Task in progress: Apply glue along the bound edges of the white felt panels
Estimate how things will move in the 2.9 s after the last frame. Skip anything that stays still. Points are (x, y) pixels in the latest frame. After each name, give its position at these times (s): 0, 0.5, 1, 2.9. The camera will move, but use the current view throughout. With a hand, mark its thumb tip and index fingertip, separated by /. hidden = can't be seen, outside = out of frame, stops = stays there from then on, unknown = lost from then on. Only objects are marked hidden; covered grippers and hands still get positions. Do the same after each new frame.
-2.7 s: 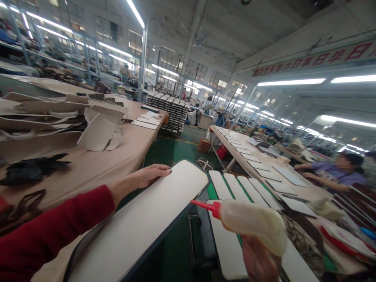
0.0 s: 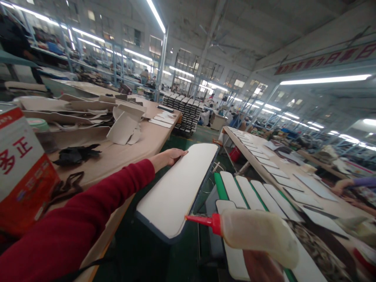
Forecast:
glue squeeze bottle with red nozzle: hidden (254, 234) (256, 236) (227, 198)
white felt panel with dark bound edge: (181, 186) (179, 181) (177, 175) (204, 183)
left hand: (191, 153)/(189, 155) (183, 150)/(185, 153) (174, 149)/(176, 151) unknown

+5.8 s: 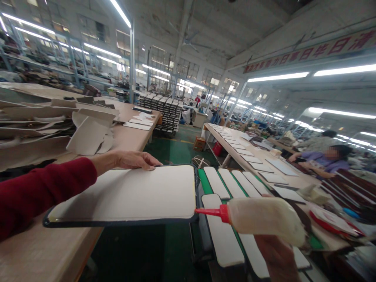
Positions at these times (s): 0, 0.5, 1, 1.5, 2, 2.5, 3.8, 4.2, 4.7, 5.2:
glue squeeze bottle with red nozzle: (261, 217) (255, 214) (242, 206) (240, 206) (241, 210) (239, 215) (234, 205) (226, 218) (227, 227) (208, 221)
white felt panel with dark bound edge: (132, 196) (140, 203) (153, 203) (160, 202) (165, 200) (169, 193) (169, 181) (169, 177) (171, 168) (176, 165)
left hand: (154, 172)/(165, 171) (158, 172)/(168, 171) (164, 173)/(172, 169) (170, 170)/(174, 167) (173, 169)/(177, 166) (175, 165)/(178, 162) (166, 157)/(171, 155) (165, 156)/(167, 152) (161, 153)/(161, 150) (162, 155)/(163, 151)
right hand: (260, 223)/(262, 198) (252, 220)/(272, 205) (241, 213)/(256, 201) (238, 212)/(251, 199) (237, 217)/(246, 201) (240, 225)/(247, 208) (232, 213)/(242, 195) (224, 226)/(233, 210) (225, 232)/(240, 221) (209, 232)/(222, 221)

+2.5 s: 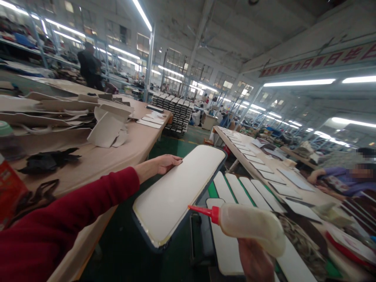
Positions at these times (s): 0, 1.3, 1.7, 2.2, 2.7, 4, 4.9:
glue squeeze bottle with red nozzle: (250, 223) (244, 212) (235, 225) (236, 233) (215, 225) (234, 220) outside
white felt panel with dark bound edge: (178, 192) (178, 180) (178, 176) (180, 167) (186, 164) (194, 199) hidden
left hand: (185, 164)/(188, 162) (177, 156)/(182, 154) (176, 155)/(178, 152) (172, 151)/(172, 149) (173, 153)/(174, 150) (200, 172)/(201, 165) unknown
right hand: (250, 233)/(258, 217) (243, 220)/(254, 203) (233, 233)/(243, 217) (234, 239)/(251, 230) (217, 236)/(230, 227) (240, 227)/(254, 210) outside

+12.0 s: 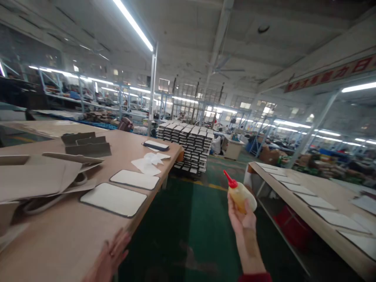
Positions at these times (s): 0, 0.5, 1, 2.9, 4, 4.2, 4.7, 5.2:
glue squeeze bottle with red nozzle: (241, 195) (228, 149) (192, 134) (164, 143) (170, 142) (172, 141) (180, 123) (179, 123)
white felt panel with dark bound edge: (156, 144) (156, 144) (156, 144) (161, 147) (166, 147) (167, 143) (173, 132) (177, 130)
right hand: (245, 198)/(242, 195) (228, 149)/(228, 149) (192, 133)/(192, 134) (164, 142)/(163, 144) (171, 141)/(170, 141) (173, 139)/(172, 141) (180, 123)/(179, 121) (180, 123)/(179, 121)

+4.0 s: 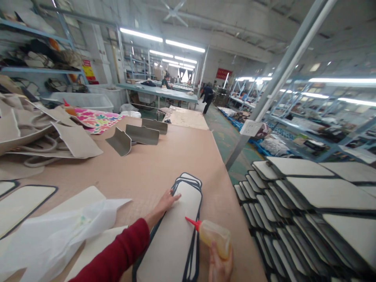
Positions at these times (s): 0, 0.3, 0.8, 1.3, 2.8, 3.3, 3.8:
glue squeeze bottle with red nozzle: (214, 236) (225, 246) outside outside outside hidden hidden
white felt panel with dark bound edge: (170, 235) (180, 232) outside hidden hidden outside outside
left hand: (180, 197)/(177, 193) (194, 187)/(193, 189) (214, 242)/(213, 241) outside (99, 271)/(124, 264) (108, 236)/(131, 229) (117, 213)/(138, 202)
right hand: (213, 241)/(223, 236) (230, 249)/(234, 242) outside outside outside/(280, 267) unknown

